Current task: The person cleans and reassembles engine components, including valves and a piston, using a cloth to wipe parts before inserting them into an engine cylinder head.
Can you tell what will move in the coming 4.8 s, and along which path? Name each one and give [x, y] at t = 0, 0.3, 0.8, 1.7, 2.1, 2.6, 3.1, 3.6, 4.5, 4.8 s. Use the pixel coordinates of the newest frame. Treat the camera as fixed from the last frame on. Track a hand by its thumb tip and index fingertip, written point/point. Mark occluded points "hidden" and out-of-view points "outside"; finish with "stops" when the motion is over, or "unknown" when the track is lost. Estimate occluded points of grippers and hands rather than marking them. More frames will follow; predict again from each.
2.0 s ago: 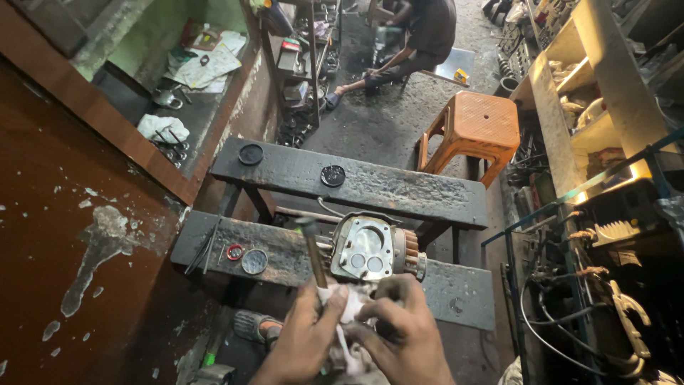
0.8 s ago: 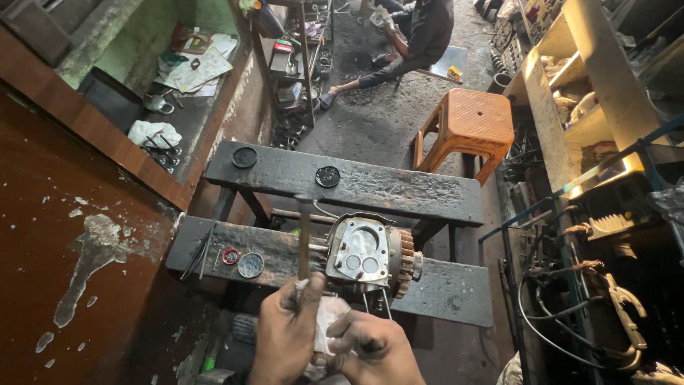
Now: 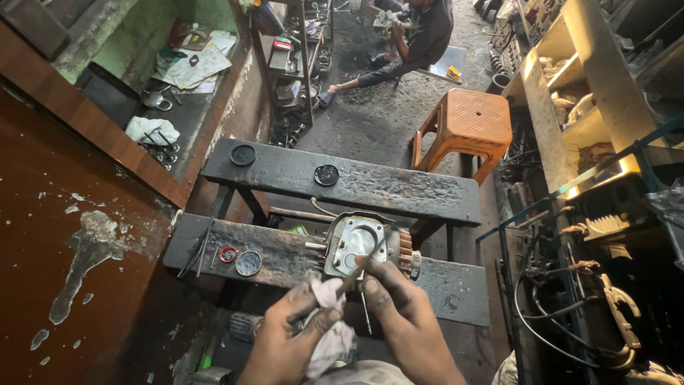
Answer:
wooden valve lapping stick: [363, 264] [380, 268] [355, 268] [310, 251] [369, 269] [427, 262] [396, 258] [399, 258] [394, 257] [389, 255]
stained pinkish-white cloth: [329, 326] [339, 343] [323, 308] [353, 299] [351, 329] [332, 333] [286, 299] [296, 271] [297, 255] [297, 255]
left hand: [336, 309]/[339, 295] [332, 299]/[334, 342] [314, 307]/[328, 279] [342, 302]/[348, 286] [350, 317]/[349, 304] [341, 327]/[333, 319] [299, 304]/[291, 300] [297, 275]/[299, 273] [290, 283]/[295, 284] [287, 290]/[293, 292]
right hand: [368, 288]/[353, 270] [387, 271]/[365, 281] [368, 292]/[344, 294] [348, 332]/[341, 322] [386, 323]/[361, 286] [400, 260]/[403, 249] [382, 268]/[380, 260] [380, 260]/[385, 255] stops

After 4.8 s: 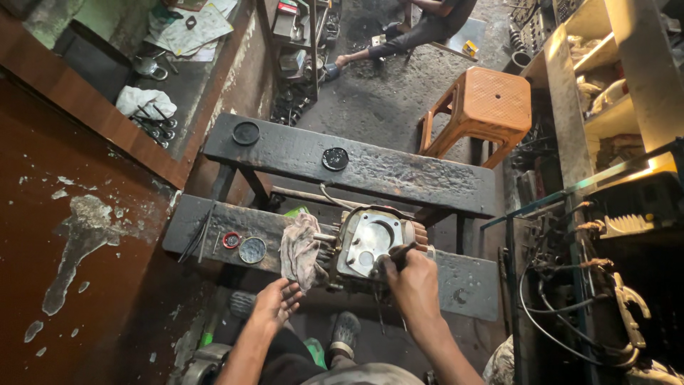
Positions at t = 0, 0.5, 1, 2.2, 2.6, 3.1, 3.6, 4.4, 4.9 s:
left hand: [284, 280]/[290, 281] [280, 294]/[285, 296] [254, 358]/[260, 361] [329, 248]/[329, 236] [411, 215]/[403, 177] [403, 187]/[399, 158] [399, 185]/[396, 157] [259, 255]/[260, 241] [385, 263]/[382, 233]
right hand: [385, 257]/[393, 254] [383, 258]/[391, 248] [394, 249]/[404, 244] [419, 213]/[422, 247] [422, 207]/[391, 203] [419, 223]/[407, 209] [436, 214]/[420, 197] [436, 222]/[428, 256] [444, 191]/[414, 191]

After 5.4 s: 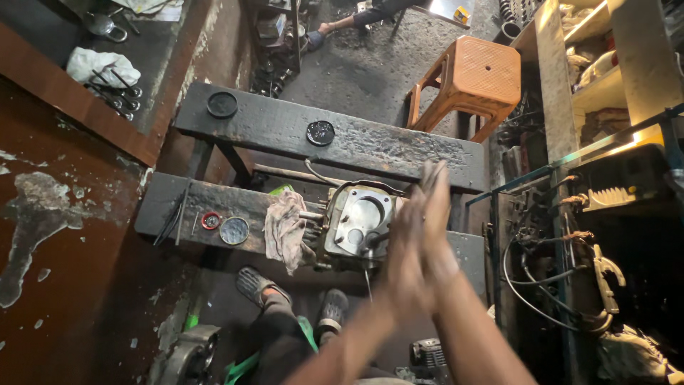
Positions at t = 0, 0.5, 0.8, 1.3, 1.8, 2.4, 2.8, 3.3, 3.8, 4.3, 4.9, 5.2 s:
wooden valve lapping stick: [381, 237] [393, 230] [401, 225] [393, 226] [378, 236] [396, 233] [396, 231] [388, 229] [387, 230] [387, 230] [384, 237] [392, 231]
left hand: [433, 234]/[406, 178] [412, 194]/[395, 152] [430, 256]/[412, 201] [438, 292]/[414, 234] [242, 260]/[224, 242] [217, 245]/[214, 218] [217, 245]/[215, 220] [235, 238]/[228, 213] [377, 298]/[366, 249] [369, 290]/[358, 267] [249, 238]/[210, 225] [250, 229]/[208, 218]
right hand: [439, 172]/[415, 162] [421, 206]/[410, 186] [442, 164]/[449, 150] [459, 157]/[448, 148] [393, 240]/[401, 206] [412, 237]/[420, 215] [408, 233]/[420, 207] [399, 236]/[408, 208] [397, 227]/[413, 202] [395, 232]/[403, 203] [400, 244]/[408, 213] [401, 237]/[418, 208]

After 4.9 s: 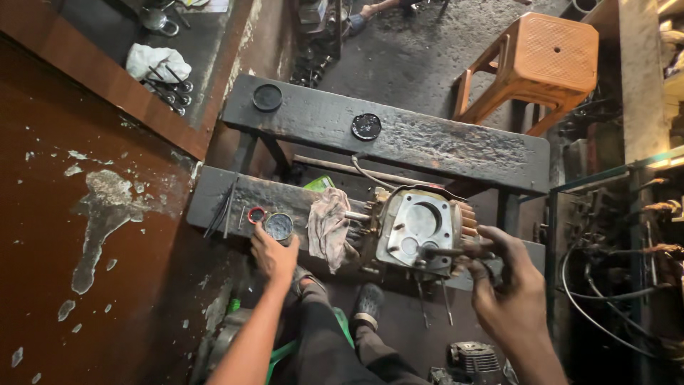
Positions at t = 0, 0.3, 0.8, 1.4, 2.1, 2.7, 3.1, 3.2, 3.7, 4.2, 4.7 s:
round tin of grey grinding paste: [279, 227] [280, 222] [284, 224] [389, 208] [422, 215] stops
small red cap of oil: [256, 215] [256, 215] [256, 215] [256, 215] [256, 215] [256, 215] [256, 215] [256, 215] [257, 213] [322, 200] [400, 211]
left hand: [296, 237]/[258, 222] [295, 226]/[255, 214] [299, 234]/[270, 220] [386, 233]/[368, 186] [397, 241]/[431, 188] [394, 226]/[403, 162] [283, 225]/[256, 215] [273, 226]/[242, 217] [268, 219]/[237, 204] [326, 218]/[304, 174] [395, 230]/[401, 172]
right hand: [472, 262]/[484, 228] [473, 254]/[496, 223] [469, 255]/[482, 220] [461, 262]/[469, 221] [467, 264]/[475, 229] [462, 265]/[470, 229] [466, 264]/[476, 226] [467, 264]/[478, 225] [463, 257]/[489, 230] [456, 258]/[472, 226] [455, 255]/[477, 232]

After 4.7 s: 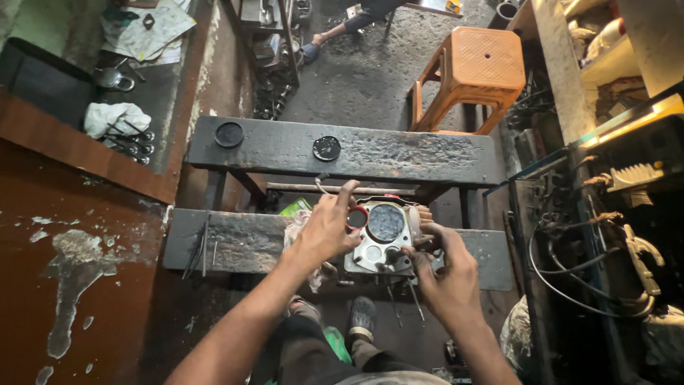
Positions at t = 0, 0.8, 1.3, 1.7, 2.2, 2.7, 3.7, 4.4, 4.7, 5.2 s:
wooden valve lapping stick: [407, 251] [407, 250] [406, 248] [408, 247] [396, 254] [391, 253] [446, 216] [469, 263] [464, 265] [443, 244]
stained pinkish-white cloth: [298, 235] [298, 235] [302, 239] [303, 243] [307, 247] stops
left hand: [359, 236]/[354, 181] [352, 237]/[360, 182] [310, 257]/[286, 237] [306, 259]/[300, 257] [302, 286]/[281, 280] [295, 264]/[273, 255] [416, 237]/[415, 217] [428, 239]/[413, 231] [418, 236]/[405, 232] [434, 240]/[407, 230]
right hand: [408, 249]/[424, 225] [410, 254]/[415, 223] [409, 252]/[417, 222] [409, 250]/[422, 219] [417, 206]/[409, 238] [399, 210]/[408, 245] [487, 194]/[453, 205] [502, 240]/[476, 256] [487, 244]/[460, 256] [462, 208]/[434, 224]

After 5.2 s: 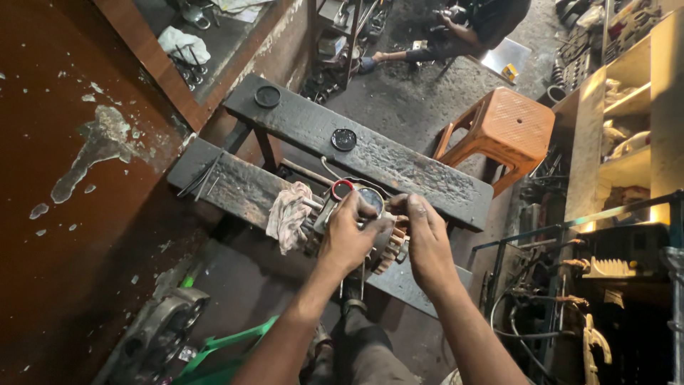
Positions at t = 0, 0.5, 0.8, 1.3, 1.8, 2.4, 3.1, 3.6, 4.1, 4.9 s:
wooden valve lapping stick: [391, 221] hidden hidden hidden hidden hidden [368, 216] [365, 220] [358, 223] hidden
left hand: [388, 220]/[369, 205] [375, 170]/[371, 141] [391, 195]/[375, 163] [369, 164]/[369, 140] [393, 195]/[377, 158] [400, 213]/[377, 174] [287, 249]/[292, 233] [269, 227]/[277, 214] [287, 229]/[304, 216] [372, 167]/[364, 142]
right hand: [416, 195]/[392, 205] [397, 183]/[379, 186] [405, 173]/[395, 165] [391, 186]/[393, 182] [412, 169]/[397, 162] [422, 156]/[403, 157] [392, 163]/[375, 192] [384, 189]/[389, 220] [374, 190]/[374, 225] [391, 204]/[373, 195]

